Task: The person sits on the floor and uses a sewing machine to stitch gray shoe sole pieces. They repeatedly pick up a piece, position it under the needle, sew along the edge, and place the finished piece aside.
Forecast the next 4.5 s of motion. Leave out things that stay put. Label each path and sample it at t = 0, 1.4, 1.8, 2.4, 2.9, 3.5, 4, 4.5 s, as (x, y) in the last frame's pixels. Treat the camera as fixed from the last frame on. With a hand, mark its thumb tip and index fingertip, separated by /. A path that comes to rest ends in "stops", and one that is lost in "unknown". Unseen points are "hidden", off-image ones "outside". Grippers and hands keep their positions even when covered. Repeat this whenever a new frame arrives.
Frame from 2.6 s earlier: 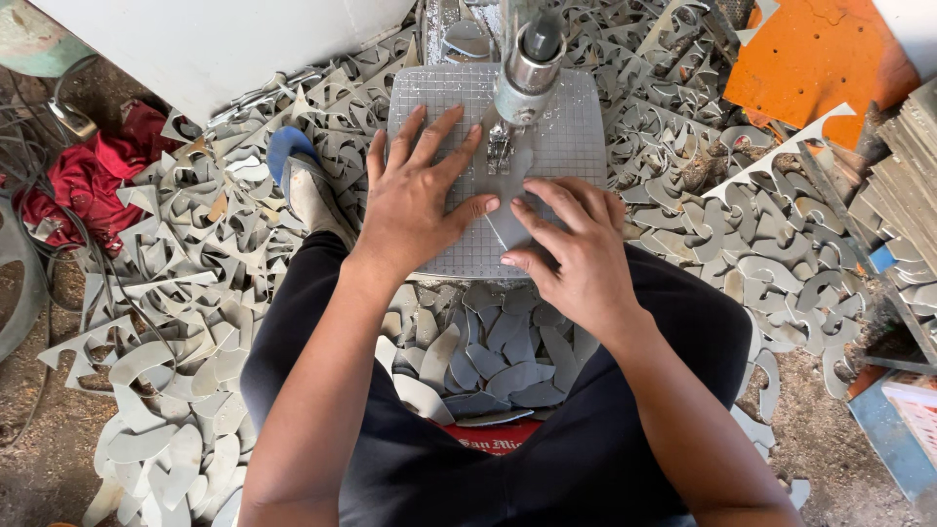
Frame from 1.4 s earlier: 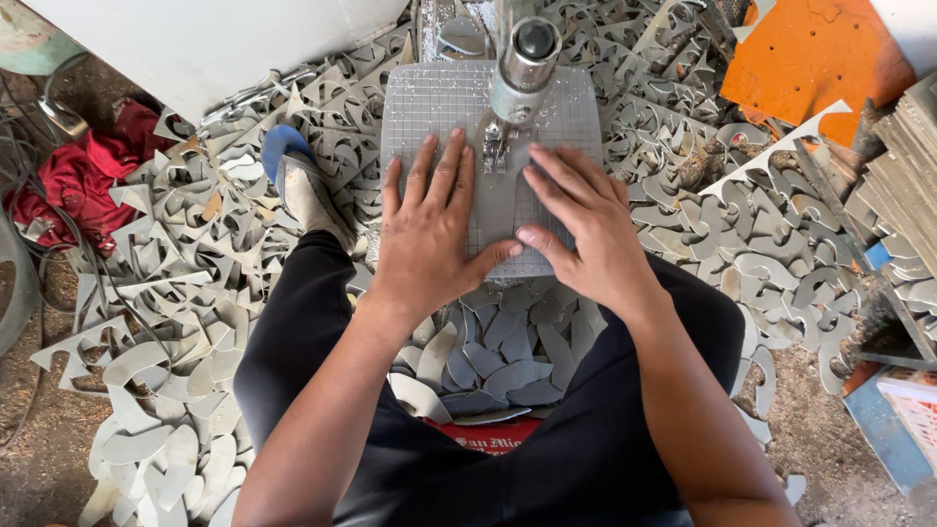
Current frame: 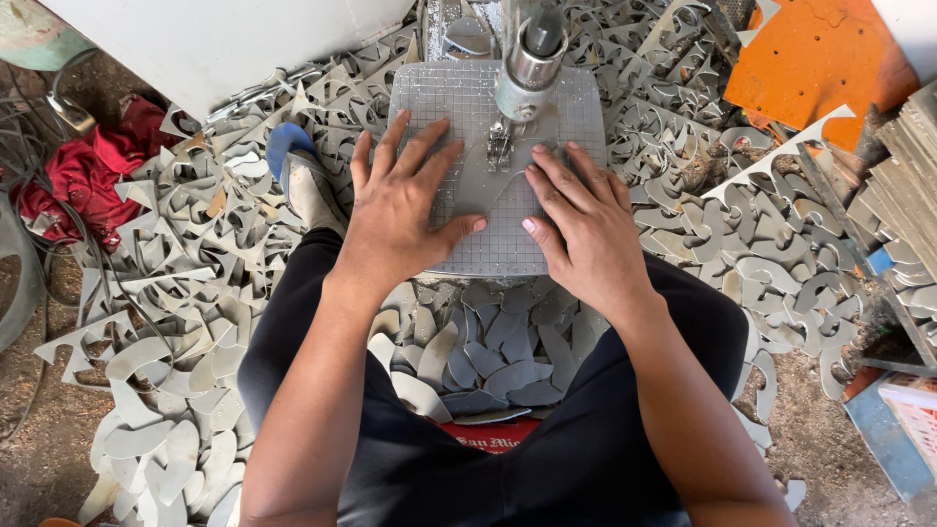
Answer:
gray curved sole piece: (486, 176) (484, 157) (480, 152) (477, 144) (468, 137) (469, 92) (472, 43) (400, 95)
left hand: (480, 232)/(457, 147) (453, 198)/(426, 131) (445, 188)/(422, 128) (442, 165)/(420, 119) (443, 149)/(443, 116) (464, 120)/(445, 105) (452, 92)/(485, 40) (453, 191)/(433, 156)
right hand: (531, 221)/(534, 174) (528, 220)/(526, 179) (524, 221)/(522, 180) (524, 223)/(516, 184) (521, 228)/(510, 190) (525, 241)/(527, 195) (615, 187)/(629, 155) (647, 182)/(644, 172)

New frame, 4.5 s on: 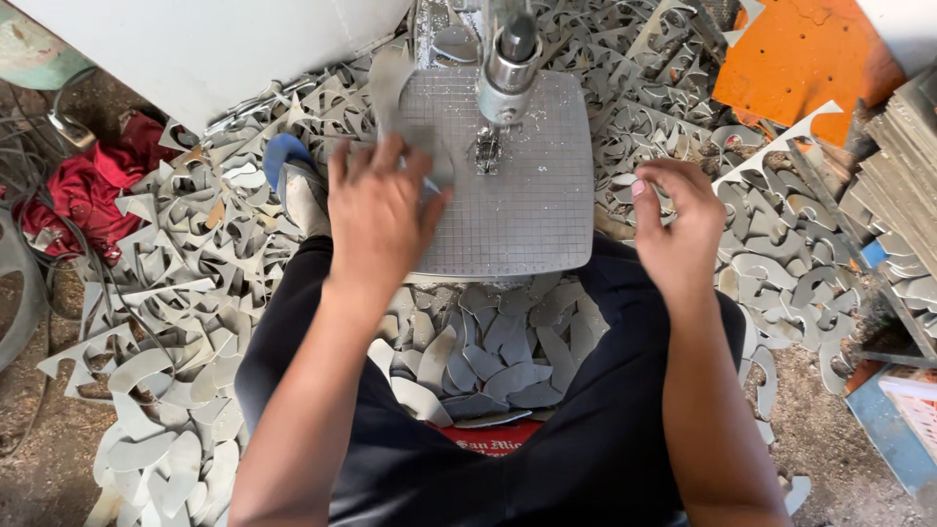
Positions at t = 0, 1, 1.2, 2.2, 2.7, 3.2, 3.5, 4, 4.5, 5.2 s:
gray curved sole piece: hidden hidden hidden (526, 234) (507, 207) (504, 198) (503, 193) (502, 190) stops
left hand: (447, 196)/(426, 161) (499, 410)/(515, 372) (482, 373)/(483, 361) (480, 242)/(479, 223) (464, 227)/(454, 190) (474, 228)/(454, 191) (476, 223)/(456, 185) (475, 221)/(455, 182) (471, 218)/(454, 178) (465, 209)/(453, 170)
right hand: (640, 182)/(637, 172) (668, 296)/(675, 267) (537, 372)/(540, 354) (593, 222)/(593, 189) (544, 216)/(570, 159) (538, 204)/(549, 165) (537, 200)/(548, 161) (535, 197)/(551, 159) (535, 197)/(550, 158) (544, 199)/(547, 160)

